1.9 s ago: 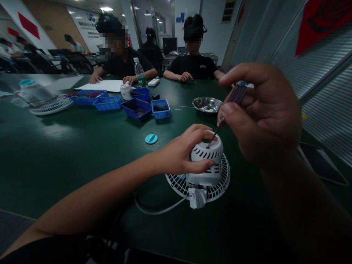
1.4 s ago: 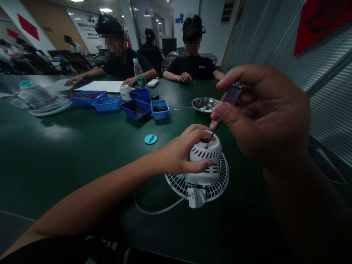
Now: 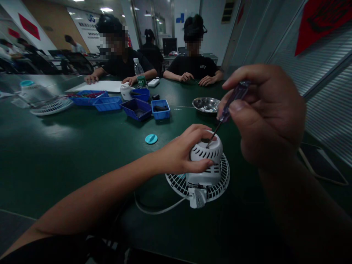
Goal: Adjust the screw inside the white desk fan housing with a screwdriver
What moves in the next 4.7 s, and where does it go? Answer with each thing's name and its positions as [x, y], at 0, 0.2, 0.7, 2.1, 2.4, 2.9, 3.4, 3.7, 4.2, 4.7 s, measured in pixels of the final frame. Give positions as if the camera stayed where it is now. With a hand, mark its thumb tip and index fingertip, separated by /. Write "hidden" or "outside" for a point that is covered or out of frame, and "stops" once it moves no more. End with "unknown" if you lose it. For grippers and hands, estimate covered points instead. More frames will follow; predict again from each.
left hand: [214, 168]/[216, 141] [214, 169]/[217, 141] [214, 169]/[217, 140] [215, 167]/[215, 142] [215, 167]/[215, 143] [214, 166]/[214, 144] [216, 167]/[217, 142] [216, 180]/[217, 144] [214, 187]/[217, 141] [210, 189]/[218, 143]
right hand: [224, 105]/[219, 95] [219, 110]/[210, 94] [209, 111]/[205, 94] [213, 106]/[209, 79] [212, 108]/[212, 87] [213, 108]/[212, 80] [211, 112]/[210, 82] [211, 109]/[209, 84] [214, 111]/[208, 76] [214, 114]/[215, 90]

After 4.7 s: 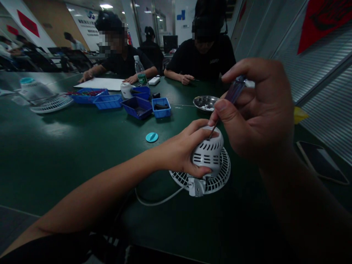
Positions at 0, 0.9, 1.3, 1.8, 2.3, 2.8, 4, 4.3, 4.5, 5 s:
right hand: [216, 105]/[217, 82] [209, 114]/[215, 83] [219, 105]/[213, 85] [216, 103]/[219, 74] [219, 104]/[213, 84] [217, 106]/[217, 95] [217, 110]/[210, 71] [213, 111]/[214, 90] [215, 107]/[216, 87] [217, 108]/[211, 81]

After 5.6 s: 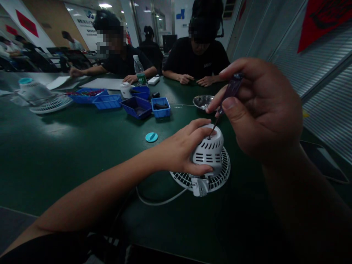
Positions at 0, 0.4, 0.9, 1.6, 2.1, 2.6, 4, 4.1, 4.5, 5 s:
right hand: [219, 102]/[215, 80] [211, 105]/[214, 82] [211, 111]/[209, 71] [219, 102]/[214, 76] [216, 106]/[218, 73] [215, 104]/[216, 64] [219, 97]/[220, 77] [225, 94]/[222, 79] [222, 97]/[216, 74] [216, 99]/[221, 81]

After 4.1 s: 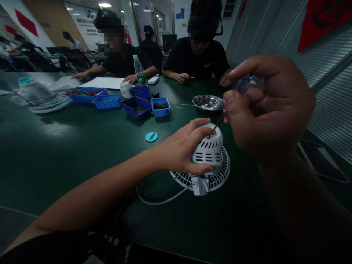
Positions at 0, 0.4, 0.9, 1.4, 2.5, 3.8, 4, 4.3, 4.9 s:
right hand: [226, 94]/[222, 79] [222, 97]/[216, 74] [216, 99]/[221, 80] [229, 98]/[215, 71] [225, 103]/[216, 74] [223, 98]/[224, 87] [222, 101]/[218, 81] [220, 102]/[224, 85] [221, 101]/[223, 84]

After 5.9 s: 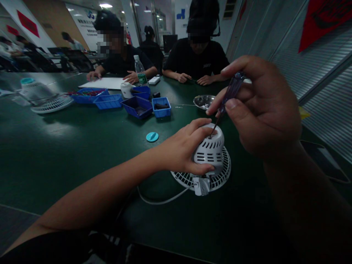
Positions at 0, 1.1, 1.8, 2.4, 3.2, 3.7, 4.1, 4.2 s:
purple-handled screwdriver: [227, 102] [237, 105] [233, 103] [237, 106] [228, 102] [230, 101] [225, 103] [229, 105]
right hand: [223, 103]/[215, 81] [222, 100]/[230, 90] [220, 101]/[222, 76] [224, 101]/[222, 85] [223, 103]/[217, 73] [220, 103]/[219, 79] [210, 111]/[214, 84] [212, 110]/[217, 88]

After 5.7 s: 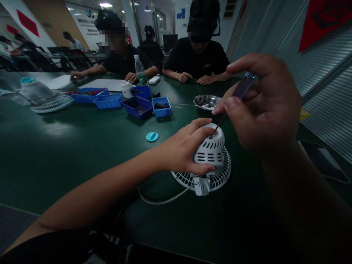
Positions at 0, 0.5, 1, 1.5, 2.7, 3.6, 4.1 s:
right hand: [222, 102]/[221, 71] [216, 104]/[220, 72] [216, 103]/[217, 76] [221, 102]/[234, 70] [220, 104]/[226, 74] [222, 101]/[231, 80] [220, 102]/[229, 80]

